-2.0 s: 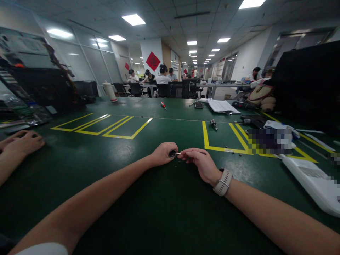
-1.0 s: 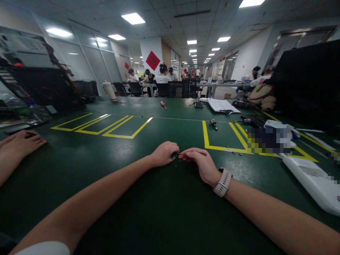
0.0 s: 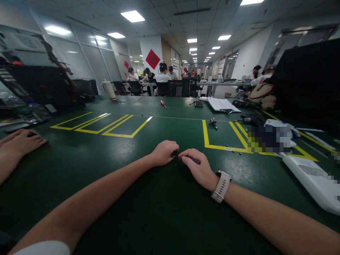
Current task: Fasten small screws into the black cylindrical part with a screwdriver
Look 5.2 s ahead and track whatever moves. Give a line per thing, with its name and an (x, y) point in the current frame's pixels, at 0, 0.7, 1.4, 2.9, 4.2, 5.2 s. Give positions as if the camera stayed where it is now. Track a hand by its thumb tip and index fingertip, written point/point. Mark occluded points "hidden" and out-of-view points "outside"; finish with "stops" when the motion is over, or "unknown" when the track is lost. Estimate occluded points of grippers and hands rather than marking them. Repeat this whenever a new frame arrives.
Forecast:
black cylindrical part with metal rim: (174, 154) (174, 154) (170, 145) (167, 144) (167, 145) (181, 159)
purple-handled screwdriver: (190, 159) (192, 154) (198, 150) (197, 149) (176, 184) (224, 190)
left hand: (176, 154)/(175, 155) (178, 155)/(176, 156) (178, 146)/(171, 147) (215, 253)/(214, 236) (169, 149)/(169, 144) (178, 162)/(184, 154)
right hand: (183, 156)/(178, 159) (189, 153)/(185, 156) (192, 149)/(188, 151) (190, 147)/(188, 147) (173, 194)/(165, 189) (216, 180)/(216, 198)

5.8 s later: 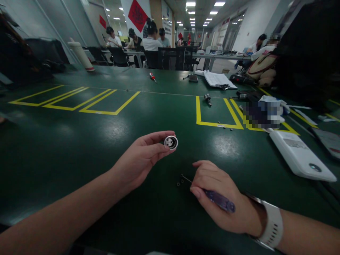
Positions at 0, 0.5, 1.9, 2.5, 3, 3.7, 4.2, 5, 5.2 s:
black cylindrical part with metal rim: (171, 143) (176, 152) (175, 157) (175, 159) (177, 159) (174, 153) (171, 143) (174, 148) (175, 148)
purple-handled screwdriver: (205, 192) (205, 190) (200, 190) (199, 188) (200, 190) (212, 183) (210, 169) (213, 177) (212, 169)
small dark ring washer: (182, 181) (182, 181) (182, 181) (182, 181) (182, 181) (182, 181) (182, 180) (182, 167) (183, 168)
left hand: (172, 146)/(174, 133) (180, 157)/(182, 144) (180, 159)/(183, 150) (180, 158)/(185, 150) (181, 159)/(187, 150) (179, 150)/(182, 144) (177, 150)/(176, 136) (180, 153)/(178, 139) (180, 153)/(178, 139)
right hand: (194, 192)/(193, 201) (198, 193)/(188, 186) (193, 188)/(186, 186) (195, 186)/(185, 184) (195, 186)/(184, 185) (202, 181)/(194, 183) (199, 162)/(200, 180) (201, 173)/(196, 180) (201, 163)/(197, 172)

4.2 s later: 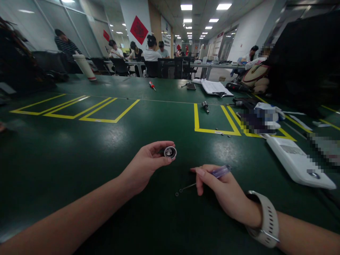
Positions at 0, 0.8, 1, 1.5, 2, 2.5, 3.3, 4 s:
black cylindrical part with metal rim: (170, 152) (173, 157) (173, 156) (173, 157) (173, 158) (176, 166) (171, 158) (174, 154)
purple-handled screwdriver: (208, 178) (212, 187) (211, 178) (208, 183) (203, 205) (201, 203) (214, 194) (209, 212)
small dark ring washer: (181, 191) (181, 177) (181, 177) (185, 188) (180, 170) hidden hidden hidden
small dark ring washer: (177, 194) (177, 194) (177, 194) (177, 194) (177, 194) (177, 194) (177, 194) (185, 188)
left hand: (176, 159)/(175, 145) (178, 162)/(177, 148) (178, 162)/(177, 148) (179, 163)/(178, 148) (179, 164)/(178, 150) (183, 171)/(183, 157) (178, 162)/(175, 150) (178, 161)/(174, 148)
right hand: (198, 171)/(199, 190) (200, 183)/(195, 190) (200, 172)/(196, 182) (200, 181)/(199, 197) (196, 199)/(185, 199) (195, 196)/(181, 194) (200, 189)/(194, 201) (198, 207)/(194, 216)

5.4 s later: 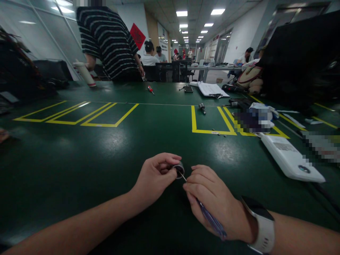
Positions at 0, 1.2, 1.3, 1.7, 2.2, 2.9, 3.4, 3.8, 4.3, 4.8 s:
black cylindrical part with metal rim: (178, 170) (159, 137) (156, 135) (154, 136) (157, 142) (157, 142) (157, 144) (158, 144) (157, 142) (156, 141)
purple-handled screwdriver: (199, 201) (195, 186) (193, 179) (172, 137) (169, 150) (175, 144) (175, 144) (172, 149) (174, 143) (174, 144)
left hand: (178, 172)/(179, 166) (166, 145)/(164, 131) (165, 141)/(162, 130) (164, 139)/(161, 136) (164, 142)/(161, 145) (163, 142)/(159, 144) stops
right hand: (190, 194)/(183, 196) (191, 189)/(182, 188) (186, 179)/(180, 180) (164, 137)/(160, 138) (163, 149)/(158, 149) (169, 141)/(163, 145) (171, 140)/(165, 144) (165, 147)/(159, 150) (170, 140)/(163, 144) (169, 141)/(162, 145)

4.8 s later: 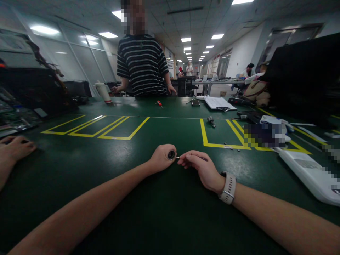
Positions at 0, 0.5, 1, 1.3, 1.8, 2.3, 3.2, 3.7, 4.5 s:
right hand: (186, 155)/(180, 160) (183, 158)/(178, 162) (188, 153)/(182, 157) (183, 159)/(178, 163) (189, 153)/(183, 157) (185, 156)/(180, 160) (186, 155)/(180, 158) (188, 152)/(183, 157) (192, 152)/(188, 157)

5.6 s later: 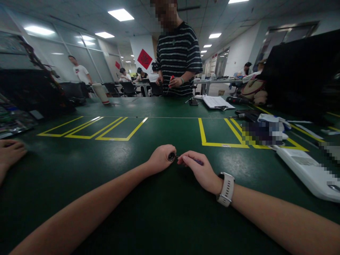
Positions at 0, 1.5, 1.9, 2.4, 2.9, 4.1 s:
right hand: (183, 156)/(178, 163) (186, 153)/(180, 158) (186, 153)/(180, 157) (189, 151)/(184, 157) (191, 151)/(186, 157) (191, 148)/(190, 161)

